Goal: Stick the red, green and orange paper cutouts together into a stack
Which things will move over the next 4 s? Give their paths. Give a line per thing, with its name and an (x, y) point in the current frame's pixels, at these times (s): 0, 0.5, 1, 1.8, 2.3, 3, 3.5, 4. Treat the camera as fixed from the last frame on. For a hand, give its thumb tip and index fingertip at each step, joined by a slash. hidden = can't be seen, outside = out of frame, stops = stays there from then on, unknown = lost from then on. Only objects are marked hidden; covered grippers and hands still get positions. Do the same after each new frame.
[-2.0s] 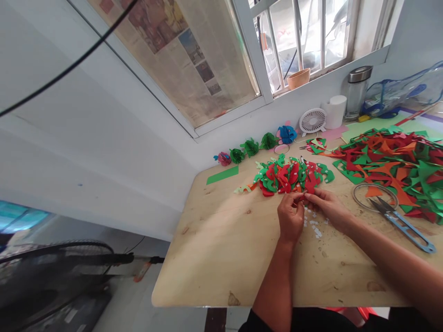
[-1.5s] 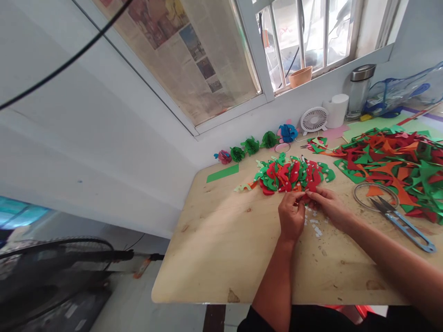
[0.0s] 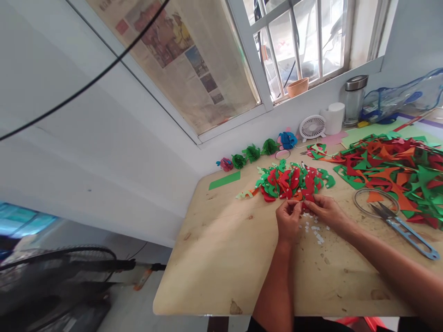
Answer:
stack of red, green and orange paper cutouts: (303, 204) (301, 201) (302, 200) (302, 200) (312, 191) (314, 188) (307, 198) (311, 191)
red paper cutout with white tape squares: hidden hidden hidden hidden (297, 196) (295, 202) (303, 219) (300, 212)
left hand: (301, 202)/(301, 206) (297, 201)/(297, 204) (285, 198)/(287, 201) (269, 185)/(271, 184) (296, 204)/(300, 202) (285, 199)/(287, 196) (306, 214)/(310, 218) (295, 208)/(294, 210)
right hand: (302, 202)/(307, 208) (302, 202)/(310, 210) (304, 200)/(310, 209) (305, 200)/(309, 208) (318, 189)/(317, 188) (316, 194)/(313, 195) (311, 207)/(310, 211) (313, 195)/(312, 196)

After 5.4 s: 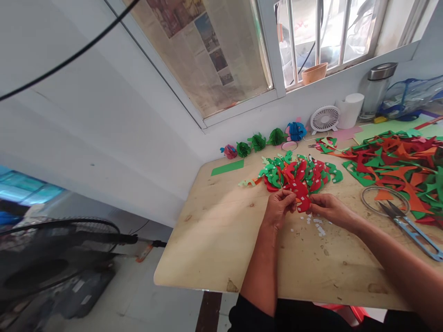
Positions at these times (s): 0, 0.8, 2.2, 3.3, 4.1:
left hand: (296, 194)/(294, 198) (299, 196)/(294, 198) (301, 192)/(297, 191) (303, 196)/(302, 188) (298, 193)/(301, 190)
right hand: (304, 207)/(307, 213) (303, 207)/(305, 214) (304, 205)/(310, 213) (312, 201)/(310, 208) (308, 204)/(307, 211)

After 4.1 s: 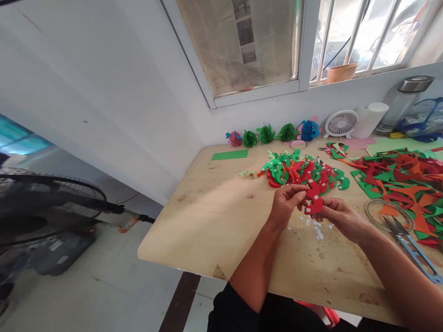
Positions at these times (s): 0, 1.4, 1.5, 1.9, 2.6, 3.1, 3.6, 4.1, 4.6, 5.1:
red paper cutout with white tape squares: (315, 198) (309, 197) (309, 198) (308, 199) (312, 200) (316, 203) (317, 207) (316, 216) stops
left hand: (307, 193)/(310, 191) (305, 192)/(304, 191) (305, 191)/(303, 190) (305, 193)/(305, 192) (308, 195)/(308, 195) (311, 197)/(311, 196) (310, 197)/(305, 183) (314, 204)/(312, 196) (312, 204)/(308, 198) (308, 203)/(304, 196)
right hand: (316, 207)/(311, 214) (312, 206)/(311, 214) (312, 204)/(311, 212) (313, 199)/(309, 198) (313, 201)/(311, 205) (318, 197)/(316, 204) (317, 201)/(314, 208) (314, 209)/(311, 215) stops

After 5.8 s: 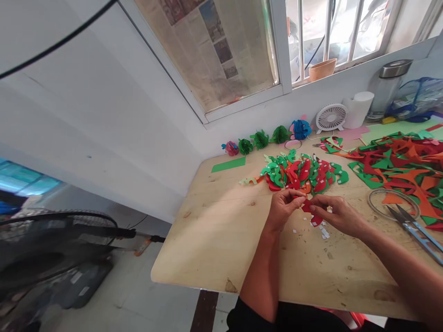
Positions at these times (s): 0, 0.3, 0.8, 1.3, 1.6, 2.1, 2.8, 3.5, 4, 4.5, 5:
red paper cutout with white tape squares: (312, 211) (312, 211) (311, 209) (311, 210) (311, 210) (312, 208) (314, 209) (316, 211) (316, 206) (313, 200) (311, 199)
left hand: (306, 199)/(306, 198) (303, 198)/(305, 197) (298, 193)/(302, 198) (298, 193)/(299, 201) (298, 193)/(296, 202) (291, 187)/(299, 196) (295, 189)/(298, 202) (296, 190)/(298, 193) (309, 196)/(307, 202) (308, 195)/(304, 198) (306, 195)/(303, 196)
right hand: (309, 207)/(309, 214) (310, 207)/(309, 214) (309, 207)/(310, 214) (310, 206)/(310, 213) (309, 207)/(310, 214) (310, 205)/(317, 214) (309, 205)/(315, 214) (312, 205)/(314, 213) (314, 199)/(314, 205) (312, 199)/(310, 203) (313, 200)/(313, 206)

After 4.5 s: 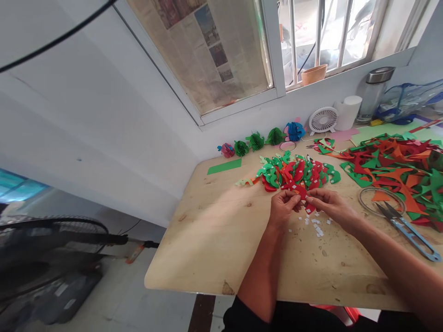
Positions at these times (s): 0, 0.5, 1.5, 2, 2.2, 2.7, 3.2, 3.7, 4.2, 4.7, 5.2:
red paper cutout with white tape squares: (307, 199) (305, 198) (303, 192) (305, 189) stops
left hand: (302, 195)/(299, 198) (301, 195)/(298, 195) (304, 196)/(302, 199) (308, 200)/(306, 200) stops
right hand: (306, 198)/(304, 203) (307, 199)/(307, 205) (308, 196)/(312, 204) (310, 195)/(313, 200) (310, 194)/(312, 199) (312, 194)/(312, 195) (310, 193)/(310, 198) (310, 193)/(311, 199) (309, 193)/(313, 201) stops

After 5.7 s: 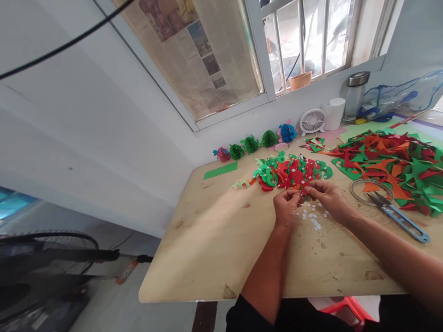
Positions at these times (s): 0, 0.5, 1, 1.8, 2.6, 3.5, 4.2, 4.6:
left hand: (302, 192)/(303, 194) (305, 191)/(303, 194) (305, 195)/(305, 194) (303, 195)/(306, 197) (292, 196)/(296, 197) (304, 195)/(303, 191) stops

